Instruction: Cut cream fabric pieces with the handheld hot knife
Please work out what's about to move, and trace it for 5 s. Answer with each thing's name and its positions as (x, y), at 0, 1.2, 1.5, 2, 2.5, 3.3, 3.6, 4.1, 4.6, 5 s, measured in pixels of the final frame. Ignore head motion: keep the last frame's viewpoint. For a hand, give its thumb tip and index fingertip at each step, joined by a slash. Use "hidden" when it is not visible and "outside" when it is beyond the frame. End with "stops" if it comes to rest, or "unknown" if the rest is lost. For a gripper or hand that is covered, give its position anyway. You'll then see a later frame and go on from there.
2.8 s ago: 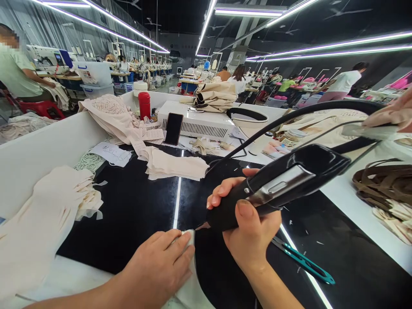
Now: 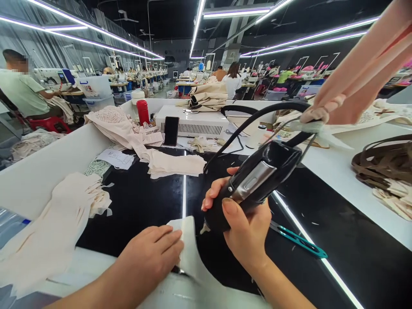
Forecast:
black handheld hot knife: (254, 183) (300, 208) (300, 207) (304, 209) (304, 211) (309, 220) (319, 226) (322, 225) (317, 213) (282, 204)
cream fabric piece: (191, 262) (166, 228) (167, 226) (166, 225) (166, 225) (167, 225) (172, 225) stops
left hand: (178, 249)/(183, 242) (213, 272)/(211, 253) (210, 273)/(210, 252) (209, 270)/(210, 252) (207, 271)/(210, 253) (208, 271)/(211, 253) (200, 268)/(206, 261) (197, 266)/(202, 255) (201, 267)/(203, 257) (202, 268)/(205, 258)
right hand: (220, 191)/(228, 176) (257, 218)/(262, 193) (257, 219)/(262, 195) (261, 220)/(264, 205) (260, 220)/(264, 206) (265, 231)/(267, 206) (269, 234)/(272, 205) (273, 240)/(275, 204) (265, 223)/(269, 195) (240, 212)/(252, 190)

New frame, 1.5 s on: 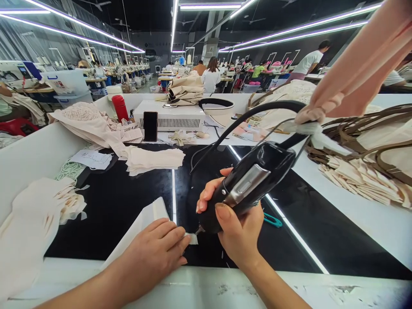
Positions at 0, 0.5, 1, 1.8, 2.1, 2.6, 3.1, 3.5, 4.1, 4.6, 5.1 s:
black handheld hot knife: (247, 185) (249, 185) (249, 187) (252, 194) (258, 198) (260, 197) (256, 187) (234, 183) (247, 188) (244, 195) (247, 194)
left hand: (189, 256)/(189, 237) (188, 254)/(189, 237) (187, 255)/(189, 238) (187, 254)/(189, 238) (177, 253)/(184, 246) (177, 252)/(181, 241) stops
right hand: (213, 199)/(221, 178) (216, 200)/(222, 187) (215, 200)/(222, 188) (219, 208)/(224, 187) (221, 211)/(228, 186) (223, 215)/(231, 184) (218, 202)/(226, 177) (200, 196)/(214, 175) (212, 199)/(223, 178) (210, 212)/(218, 182) (210, 206)/(220, 180)

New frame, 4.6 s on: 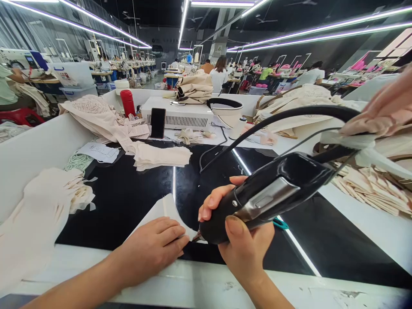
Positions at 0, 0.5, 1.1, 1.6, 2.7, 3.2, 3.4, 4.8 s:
black handheld hot knife: (265, 197) (267, 196) (276, 195) (260, 172) (232, 178) (230, 177) (220, 178) (239, 186)
cream fabric piece: (161, 212) (161, 212) (181, 225) (176, 242) (165, 243) (165, 244) (164, 245) (167, 251)
left hand: (186, 248)/(189, 239) (186, 248)/(188, 239) (172, 237)/(181, 229) (167, 234)/(169, 244) (179, 238)/(190, 221) (179, 238)/(197, 215) (176, 236)/(200, 212) (178, 244)/(190, 225)
right hand: (228, 212)/(234, 182) (226, 206)/(236, 181) (235, 205)/(245, 182) (228, 176)/(236, 173) (206, 184)/(217, 178) (202, 186)/(215, 183) (194, 187)/(207, 185) (208, 192)/(214, 186)

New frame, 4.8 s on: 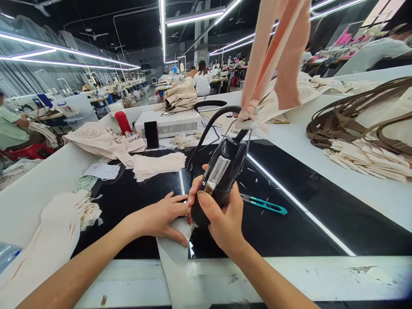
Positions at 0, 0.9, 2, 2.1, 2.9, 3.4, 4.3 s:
black handheld hot knife: (219, 179) (226, 176) (243, 176) (244, 176) (191, 155) (191, 157) (198, 161)
cream fabric piece: (175, 256) (180, 258) (178, 241) stops
left hand: (185, 247)/(195, 226) (175, 239)/(181, 241) (171, 219)/(179, 218) stops
right hand: (193, 189)/(200, 182) (199, 186)/(208, 180) (214, 189)/(220, 171) (215, 190)/(221, 172) (172, 166)/(182, 159) (172, 167)/(181, 158) (178, 172)/(187, 159)

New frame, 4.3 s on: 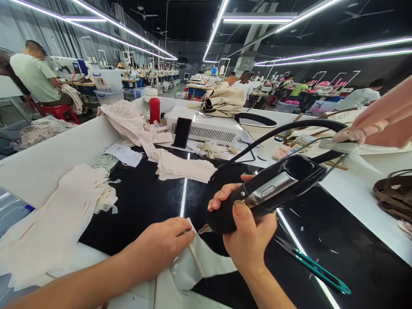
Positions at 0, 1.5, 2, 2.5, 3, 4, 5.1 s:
black handheld hot knife: (267, 192) (302, 211) (278, 205) (316, 216) (340, 235) (319, 231) (298, 222)
cream fabric piece: (191, 262) (198, 263) (196, 263) (198, 263) (202, 258) (199, 260) (196, 256)
left hand: (184, 235)/(194, 237) (194, 244)/(200, 248) (188, 245)/(197, 252) (191, 248)/(198, 253) (202, 255)/(209, 260) (195, 261)/(205, 265) (199, 259)/(209, 260)
right hand: (233, 196)/(242, 180) (254, 208)/(264, 198) (236, 204)/(244, 200) (259, 212)/(272, 198) (273, 227)/(283, 218) (257, 223)/(268, 221) (247, 216)/(258, 210)

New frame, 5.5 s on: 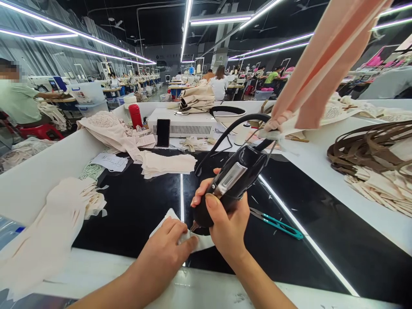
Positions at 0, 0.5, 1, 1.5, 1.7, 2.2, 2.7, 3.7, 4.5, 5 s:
black handheld hot knife: (231, 182) (241, 172) (262, 154) stops
cream fabric piece: (185, 239) (185, 247) (184, 225) (163, 161) (166, 160) (167, 165) stops
cream fabric piece: (53, 227) (53, 227) (53, 227) (53, 227) (53, 227) (53, 227) (53, 227) (48, 230) (31, 241) (131, 241)
left hand: (185, 239)/(196, 239) (182, 227)/(187, 230) (177, 187)/(177, 193) (160, 146)/(157, 145) (160, 149)/(158, 148) (161, 159)/(158, 156) (158, 158)/(154, 155) (94, 173)/(90, 172) (88, 175)/(82, 184) (146, 193)/(144, 205)
right hand: (203, 189)/(212, 182) (212, 185)/(222, 174) (196, 226)/(195, 211) (179, 156)/(181, 157) (182, 154)/(184, 151) (177, 157)/(178, 152) (179, 167)/(178, 162) (167, 204)/(162, 199) unknown

